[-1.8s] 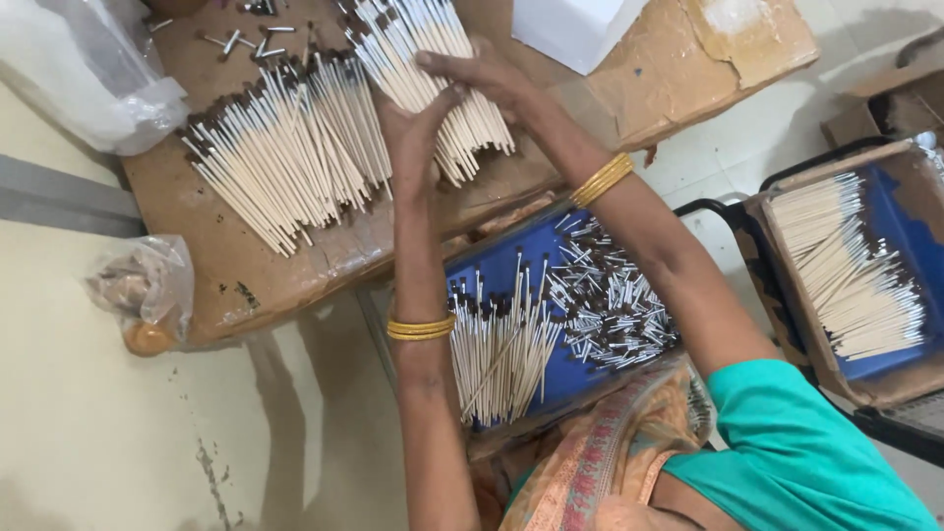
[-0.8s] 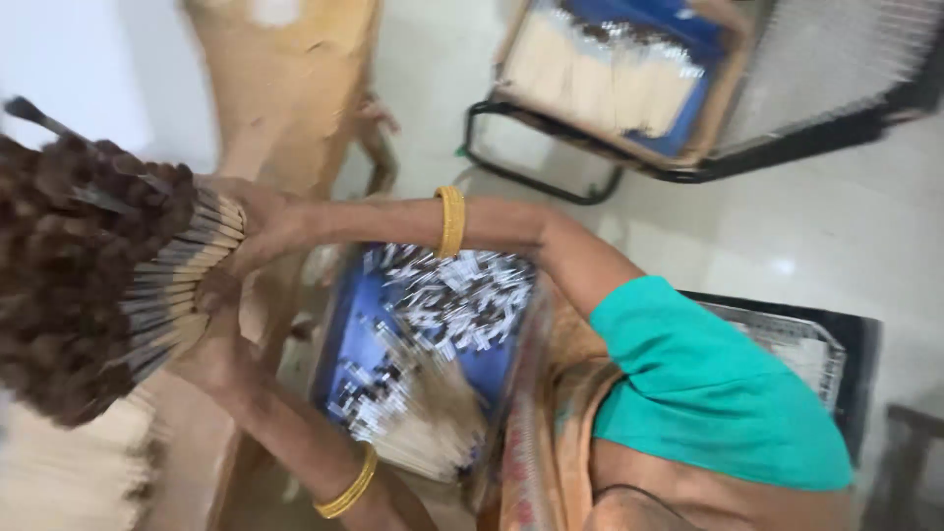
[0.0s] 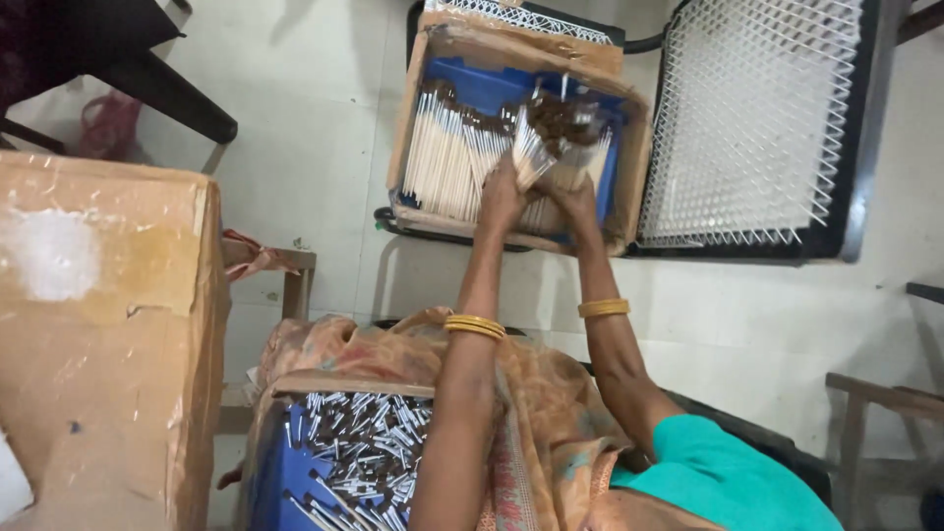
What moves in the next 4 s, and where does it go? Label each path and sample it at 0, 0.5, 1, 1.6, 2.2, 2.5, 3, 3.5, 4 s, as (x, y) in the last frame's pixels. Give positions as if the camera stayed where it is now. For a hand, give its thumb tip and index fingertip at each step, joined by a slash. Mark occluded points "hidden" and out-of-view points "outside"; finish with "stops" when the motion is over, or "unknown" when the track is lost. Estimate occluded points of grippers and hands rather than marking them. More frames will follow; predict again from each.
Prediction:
left hand: (548, 191)/(515, 139) (492, 148)/(472, 124) (417, 226)/(407, 199) outside outside outside outside outside outside
right hand: (542, 180)/(553, 164) (572, 156)/(597, 134) (433, 165)/(430, 131) outside outside outside outside outside outside

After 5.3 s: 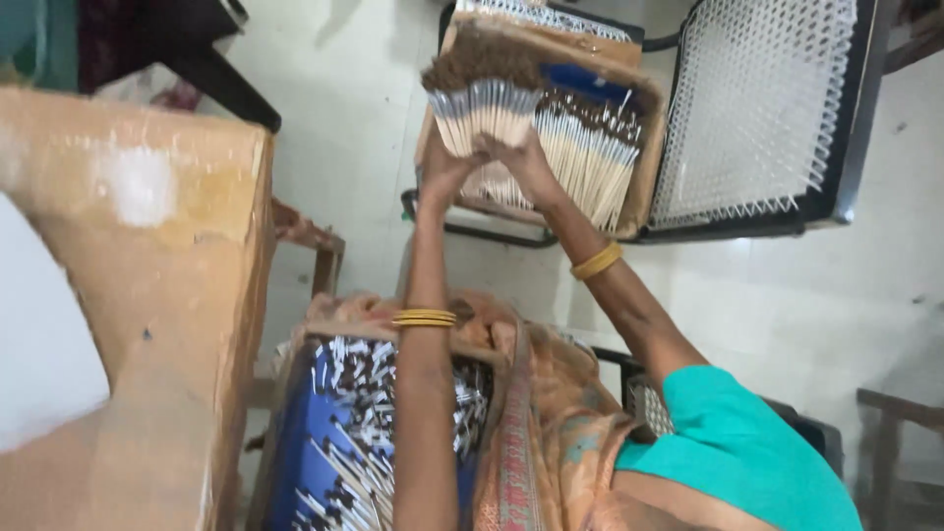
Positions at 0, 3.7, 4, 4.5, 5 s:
left hand: (494, 154)/(479, 121) outside outside outside outside
right hand: (485, 140)/(486, 121) outside outside unknown

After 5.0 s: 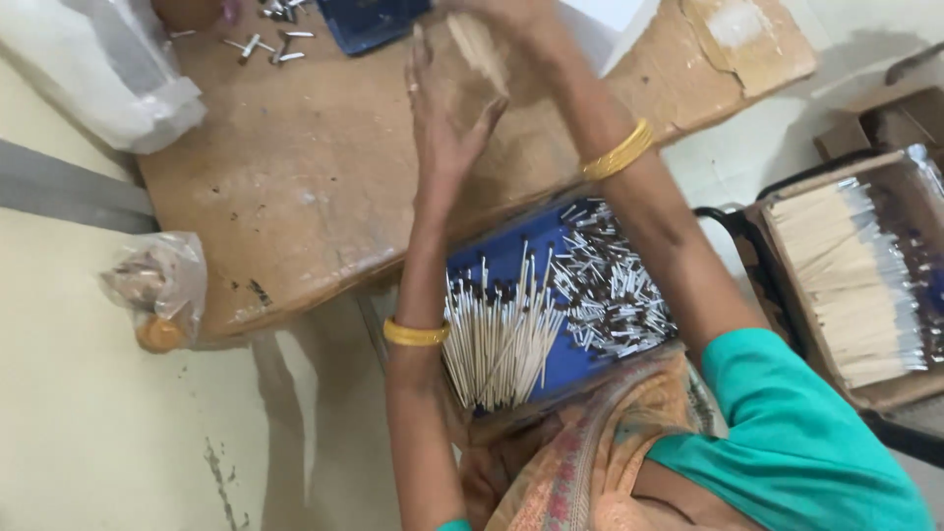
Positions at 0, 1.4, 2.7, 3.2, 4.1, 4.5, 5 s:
bundle of plain wooden sticks: hidden (639, 482) (527, 360) (530, 360) (519, 367) (519, 368) (522, 375)
bundle of plain wooden sticks: hidden hidden hidden (567, 326) (582, 406) (584, 404) (571, 352)
left hand: (501, 99)/(417, 32) (661, 502)/(659, 464) (550, 375)/(533, 344) (555, 372)/(539, 343) (545, 377)/(536, 356) (543, 381)/(534, 361) (548, 385)/(535, 360)

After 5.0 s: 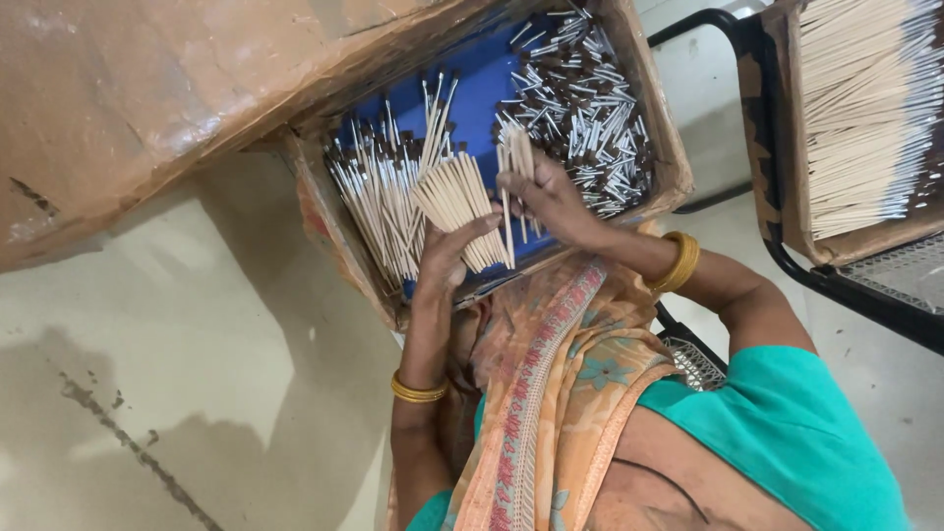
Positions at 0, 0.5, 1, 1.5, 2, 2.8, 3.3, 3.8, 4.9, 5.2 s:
bundle of plain wooden sticks: (519, 177) (519, 216) (535, 234) (516, 191) (528, 180) (537, 173) (531, 244) (523, 179) (536, 162) (525, 245)
right hand: (505, 177)/(498, 177) (515, 211)/(499, 203) (515, 250)/(499, 227) (503, 190)/(501, 198) (502, 180)/(505, 189) (517, 177)/(513, 183) (536, 275)/(491, 239) (508, 191)/(505, 197) (518, 184)/(511, 182) (526, 239)/(491, 233)

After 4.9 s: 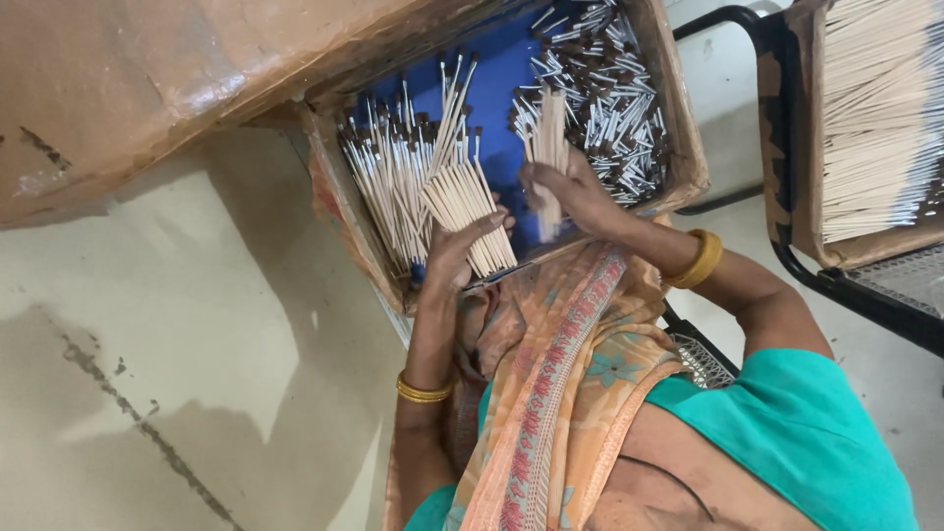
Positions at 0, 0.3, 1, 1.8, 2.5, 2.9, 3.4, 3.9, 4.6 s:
bundle of plain wooden sticks: (549, 159) (533, 243) (539, 207) (534, 179) (545, 184) (539, 190) (556, 188) (536, 245) (541, 181)
right hand: (529, 181)/(522, 179) (534, 237)/(499, 229) (517, 213)/(517, 199) (506, 204)/(509, 191) (533, 214)/(526, 205) (516, 211)/(521, 194) (539, 218)/(533, 204) (537, 253)/(503, 238) (512, 207)/(520, 187)

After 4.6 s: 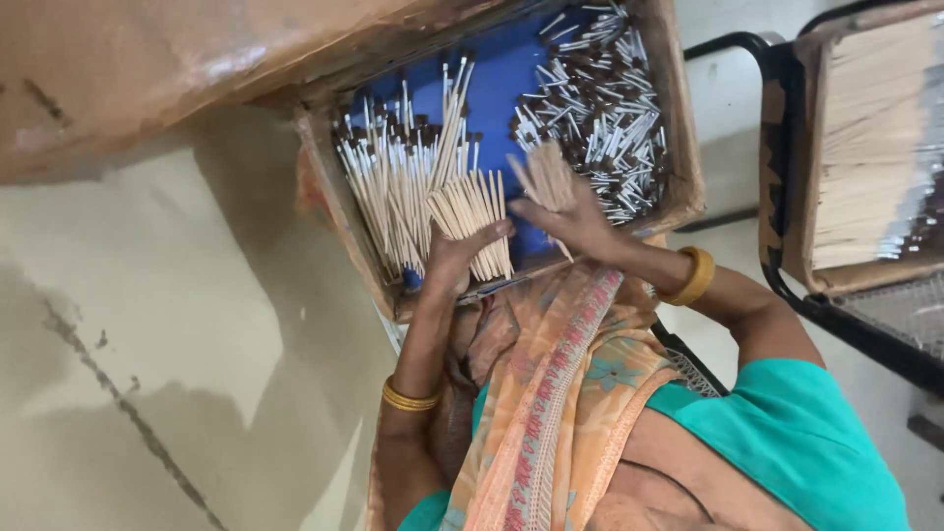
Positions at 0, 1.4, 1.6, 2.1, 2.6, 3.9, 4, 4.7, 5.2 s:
bundle of plain wooden sticks: (549, 186) (556, 195) (529, 258) (538, 185) (537, 237) (543, 245) (537, 245) (551, 235) (525, 192)
right hand: (518, 209)/(527, 191) (538, 226)/(537, 210) (531, 267)/(505, 241) (517, 206)/(519, 199) (529, 236)/(518, 210) (533, 247)/(517, 214) (540, 252)/(509, 226) (524, 240)/(514, 232) (503, 213)/(503, 195)

